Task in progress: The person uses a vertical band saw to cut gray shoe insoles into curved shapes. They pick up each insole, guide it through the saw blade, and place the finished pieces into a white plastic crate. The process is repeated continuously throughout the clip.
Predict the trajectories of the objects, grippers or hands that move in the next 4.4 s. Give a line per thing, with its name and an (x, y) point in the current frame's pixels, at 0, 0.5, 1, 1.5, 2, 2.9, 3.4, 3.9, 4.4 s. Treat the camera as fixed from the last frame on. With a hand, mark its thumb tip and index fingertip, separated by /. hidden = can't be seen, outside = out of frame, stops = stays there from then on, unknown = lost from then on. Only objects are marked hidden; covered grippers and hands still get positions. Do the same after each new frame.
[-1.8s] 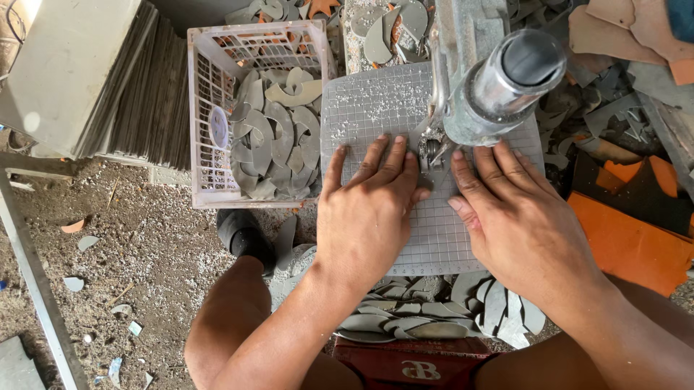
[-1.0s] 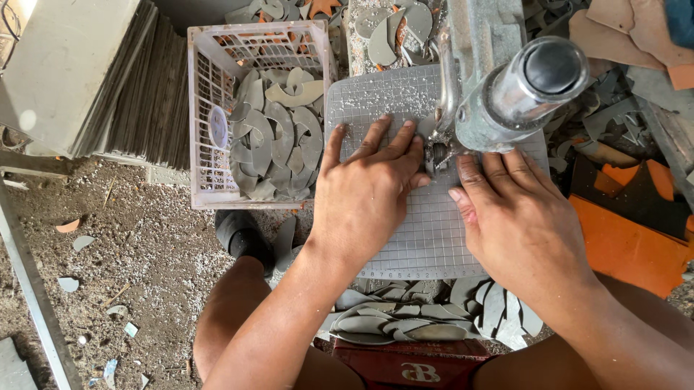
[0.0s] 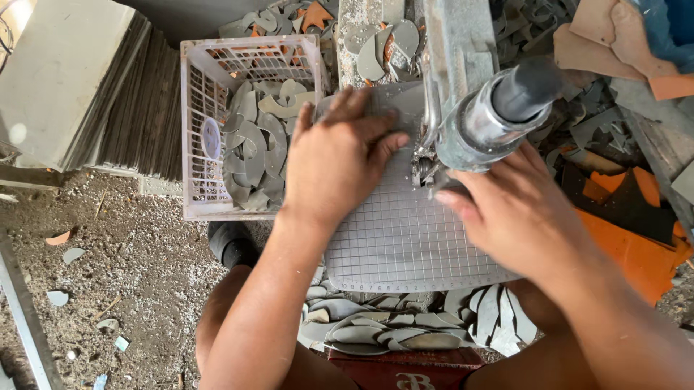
gray curved insole piece: (399, 100) (271, 145) stops
gray curved insole piece: hidden hidden hidden (379, 287) (410, 293) (451, 193) (450, 188) (445, 189) (439, 186)
left hand: (404, 141)/(393, 119) (230, 119)/(217, 124) (166, 163)/(173, 173) (195, 178)/(190, 183) (220, 180)/(210, 181) (410, 246)/(405, 226) (415, 232)/(408, 214) (400, 222)/(393, 204) (391, 208)/(380, 187)
right hand: (439, 197)/(443, 167) (537, 173)/(551, 166) (384, 308)/(379, 300) (397, 277)/(404, 269) (426, 284)/(432, 276) (499, 214)/(482, 161) (488, 200)/(484, 154) (484, 207)/(488, 162) (468, 216)/(489, 166)

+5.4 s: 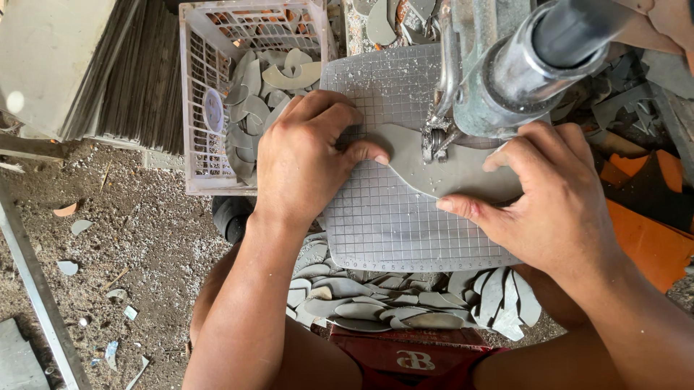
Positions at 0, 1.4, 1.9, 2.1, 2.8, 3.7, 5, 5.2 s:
gray curved insole piece: (442, 171) (446, 172) (443, 165) (443, 164) (439, 164) (435, 167) (420, 143) (420, 139)
left hand: (385, 157)/(354, 118) (433, 191)/(392, 133) (412, 169)/(394, 112) (410, 162)/(397, 106) (417, 148)/(395, 110) (438, 203)/(403, 185) (411, 170)/(401, 132) (411, 167)/(405, 129)
right hand: (442, 208)/(496, 170) (477, 236)/(482, 195) (451, 232)/(469, 202) (443, 229)/(466, 203) (449, 227)/(452, 189) (452, 201)/(467, 144) (447, 186)/(475, 141) (445, 190)/(472, 143)

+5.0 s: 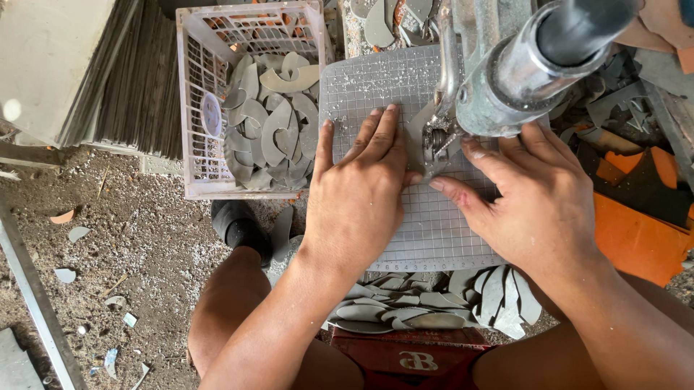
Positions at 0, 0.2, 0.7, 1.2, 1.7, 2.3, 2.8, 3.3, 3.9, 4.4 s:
gray curved insole piece: (419, 146) (419, 143) (416, 134) (415, 125) (404, 77) (259, 114) stops
gray curved insole piece: hidden hidden hidden hidden hidden hidden hidden hidden (387, 251) (437, 341)
left hand: (409, 173)/(399, 135) (409, 170)/(403, 132) (409, 161)/(405, 120) (410, 152)/(413, 105) (380, 113)/(392, 91) (212, 97)/(204, 110) (201, 158)/(193, 152) (220, 170)/(204, 161) (224, 180)/(209, 171) (328, 228)/(332, 212)
right hand: (445, 188)/(472, 143) (443, 192)/(469, 145) (440, 187)/(470, 142) (442, 184)/(473, 144) (445, 183)/(469, 134) (525, 173)/(534, 158) (382, 272)/(381, 252) (374, 255)/(384, 240) (396, 235)/(398, 231) (483, 332)/(438, 313)

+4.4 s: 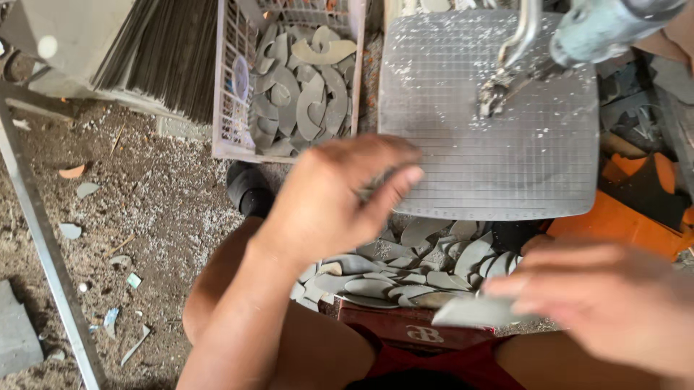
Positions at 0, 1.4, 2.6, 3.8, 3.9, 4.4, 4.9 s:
gray curved insole piece: (479, 311) (520, 142) (518, 136) stops
left hand: (416, 171)/(415, 159) (468, 182)/(484, 168) (458, 138)/(443, 115) (455, 100)/(428, 78) (475, 141)/(455, 135) (515, 194)/(473, 137) (514, 174)/(472, 114)
right hand: (528, 304)/(482, 284) (549, 164)/(567, 120) (533, 175)/(577, 129) (502, 181)/(556, 139) (525, 194)/(548, 142) (567, 184)/(564, 160) (536, 205)/(547, 164)

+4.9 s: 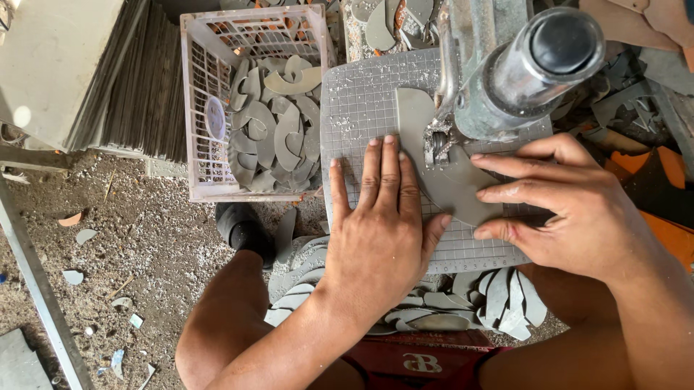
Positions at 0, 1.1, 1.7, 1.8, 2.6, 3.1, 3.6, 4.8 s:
gray curved insole piece: (445, 173) (437, 176) (436, 174) (436, 174) (437, 170) (437, 169) (421, 157) (424, 119)
left hand: (446, 215)/(400, 156) (410, 169)/(405, 109) (464, 218)/(419, 188) (460, 216)/(419, 188) (432, 199)/(413, 165) (422, 191)/(415, 155) (425, 185)/(403, 154) (422, 160)/(411, 120)
right hand: (480, 238)/(483, 198) (426, 231)/(456, 198) (472, 207)/(468, 155) (471, 209)/(468, 158) (457, 198)/(469, 149) (466, 185)/(472, 151) (471, 178)/(470, 148) (476, 168)/(471, 144)

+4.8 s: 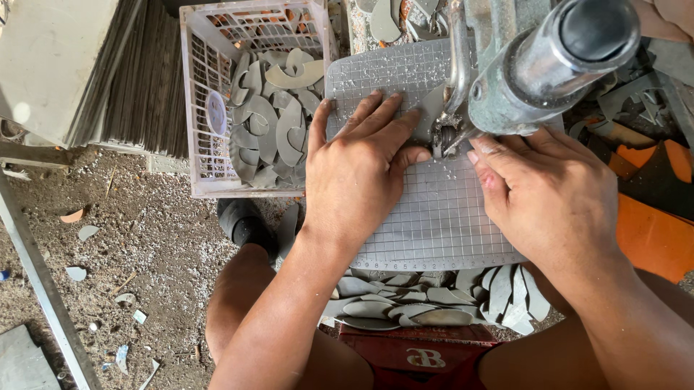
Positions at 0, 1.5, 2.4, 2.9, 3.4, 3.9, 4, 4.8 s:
gray curved insole piece: (428, 114) (277, 102) stops
gray curved insole piece: hidden hidden (417, 313) (545, 182) (483, 185) (468, 172) (468, 171) (462, 172)
left hand: (428, 154)/(417, 114) (194, 141)/(192, 142) (226, 145)/(217, 150) (368, 225)/(360, 209) (412, 246)/(429, 223) (428, 222)/(421, 201) (429, 221)/(421, 200) (405, 202)/(403, 188)
right hand: (482, 162)/(478, 138) (388, 272)/(397, 244) (465, 308)/(450, 292) (547, 261)/(539, 234) (521, 209)/(514, 165) (516, 179)/(509, 145) (515, 181)/(511, 140) (507, 182)/(507, 148)

